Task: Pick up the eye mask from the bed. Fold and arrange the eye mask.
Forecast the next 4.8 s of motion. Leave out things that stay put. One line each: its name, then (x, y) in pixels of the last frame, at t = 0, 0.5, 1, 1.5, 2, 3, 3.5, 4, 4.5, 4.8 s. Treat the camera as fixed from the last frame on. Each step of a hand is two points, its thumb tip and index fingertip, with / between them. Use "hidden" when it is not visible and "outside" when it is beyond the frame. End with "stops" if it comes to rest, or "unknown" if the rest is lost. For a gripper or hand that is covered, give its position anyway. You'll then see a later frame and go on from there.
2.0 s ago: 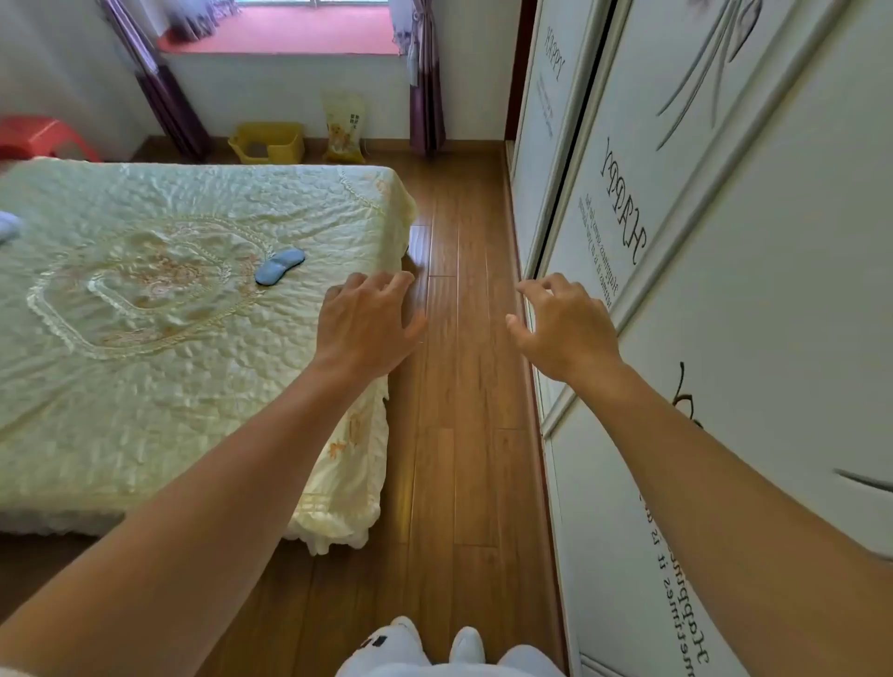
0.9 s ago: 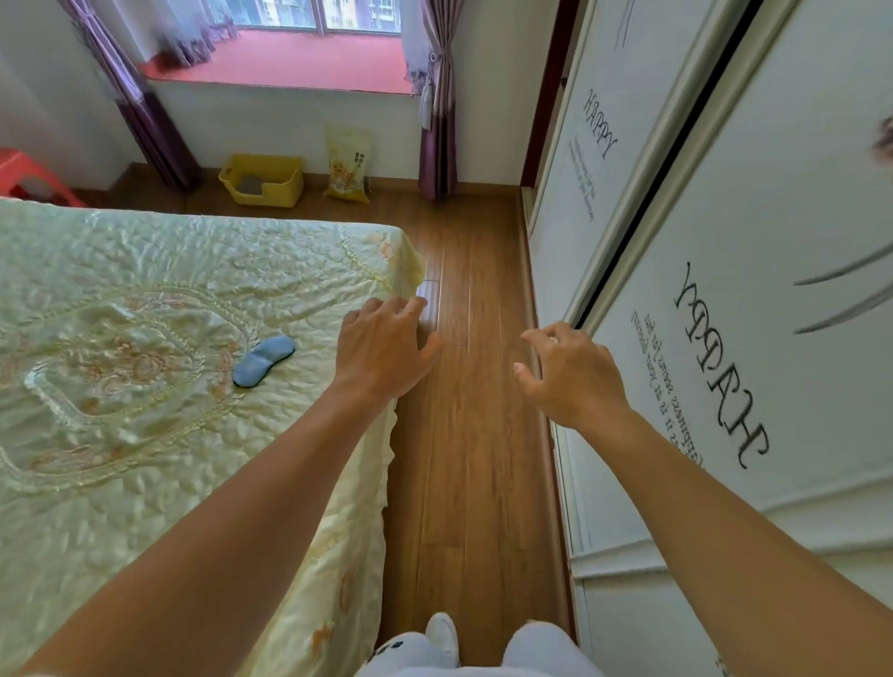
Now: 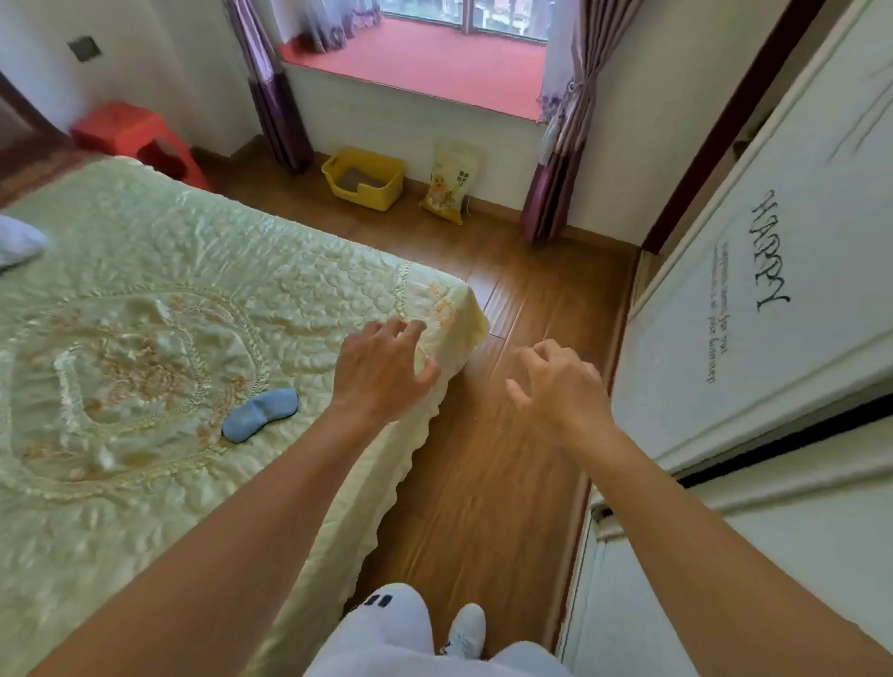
light blue eye mask with black lining: (260, 413) (260, 413) (260, 413) (260, 413) (254, 411) (216, 366) (135, 322) (120, 314) stops
left hand: (436, 359)/(420, 329) (278, 328)/(258, 315) (176, 336)/(160, 334) (232, 402)/(211, 393) (262, 431)/(247, 408) (226, 376)/(228, 379) (135, 314)/(140, 312) (123, 307)/(131, 310) (115, 309)/(124, 310) (81, 320)/(111, 305)
right hand: (508, 381)/(519, 362) (342, 316)/(344, 294) (245, 315)/(242, 298) (268, 380)/(261, 369) (290, 419)/(270, 400) (199, 352)/(196, 348) (118, 310)/(109, 311) (101, 308)/(79, 298) (122, 300)/(77, 292) (145, 283)/(103, 303)

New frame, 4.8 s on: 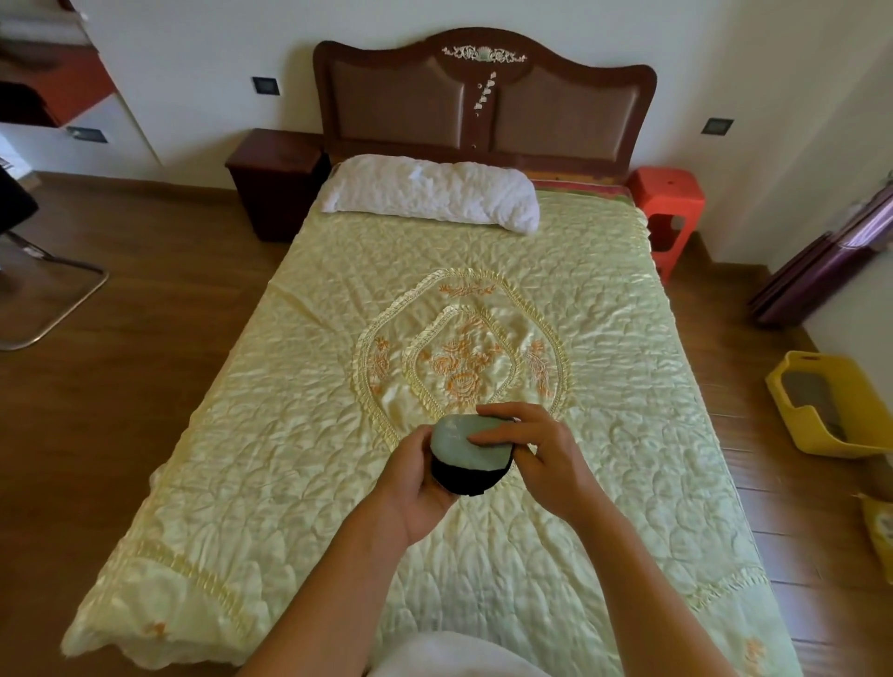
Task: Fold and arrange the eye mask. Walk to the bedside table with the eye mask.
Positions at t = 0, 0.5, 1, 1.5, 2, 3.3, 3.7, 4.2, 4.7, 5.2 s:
light blue eye mask with black lining: (470, 452) (457, 445) (456, 461) (433, 470) (349, 544) outside outside outside outside outside
left hand: (448, 428)/(478, 435) (461, 438)/(457, 425) (463, 454)/(458, 447) (438, 463)/(434, 456) (351, 535)/(347, 531) outside outside outside outside outside
right hand: (519, 445)/(473, 438) (504, 429)/(500, 397) (491, 454)/(480, 452) (460, 464)/(450, 472) (375, 520)/(368, 533) outside outside outside outside outside

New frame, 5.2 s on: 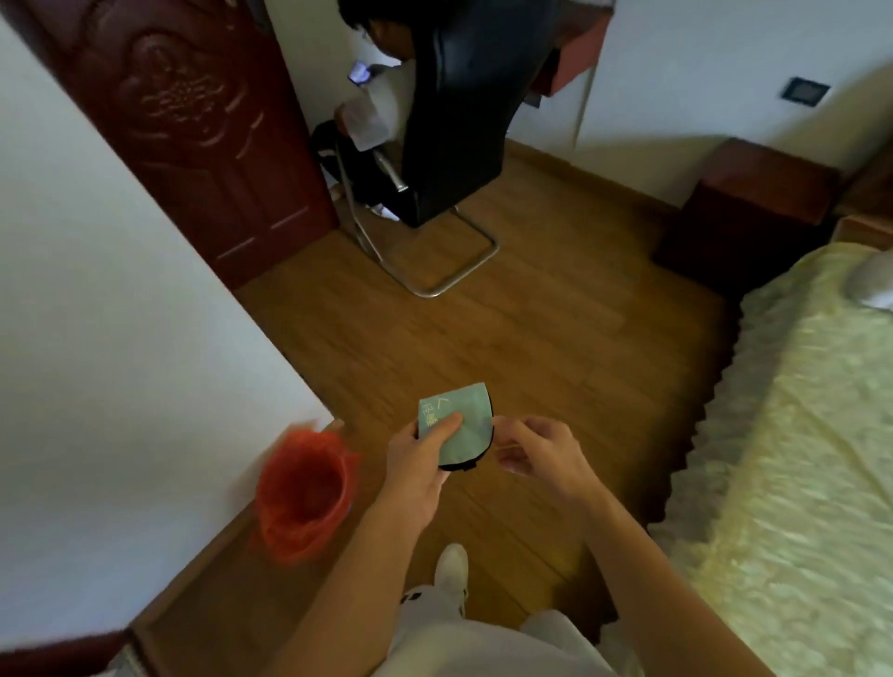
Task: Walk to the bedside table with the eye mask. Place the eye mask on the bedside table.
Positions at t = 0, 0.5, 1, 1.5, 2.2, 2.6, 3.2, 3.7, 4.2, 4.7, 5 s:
light blue eye mask with black lining: (456, 426) (547, 284) (712, 199) (815, 147) (826, 54) (838, 36) outside outside (862, 49) (806, 126) (793, 148)
left hand: (463, 424)/(449, 418) (550, 308)/(541, 311) (690, 228)/(672, 235) (786, 179)/(765, 189) (807, 86)/(789, 97) (818, 70)/(808, 76) (874, 39)/(870, 40) (870, 44)/(861, 49) (835, 85)/(823, 92) (784, 156)/(782, 155) (774, 171)/(768, 174)
right hand: (495, 421)/(490, 435) (573, 313)/(565, 325) (721, 225)/(707, 241) (801, 187)/(785, 203) (824, 87)/(809, 104) (832, 76)/(819, 89) (888, 40)/(875, 52) (884, 45)/(875, 54) (854, 86)/(848, 93) (798, 186)/(797, 186) (790, 192)/(792, 196)

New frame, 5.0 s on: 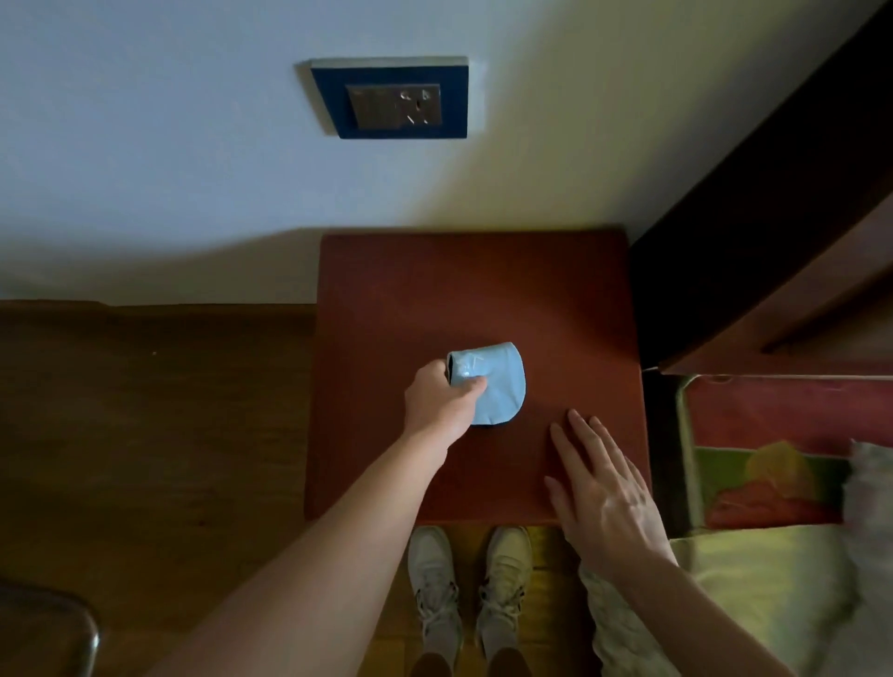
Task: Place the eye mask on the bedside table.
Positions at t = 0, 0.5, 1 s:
light blue eye mask with black lining: (488, 382) (491, 364) (491, 364)
left hand: (479, 377)/(470, 376) (488, 477)/(478, 412) (505, 458)/(493, 390)

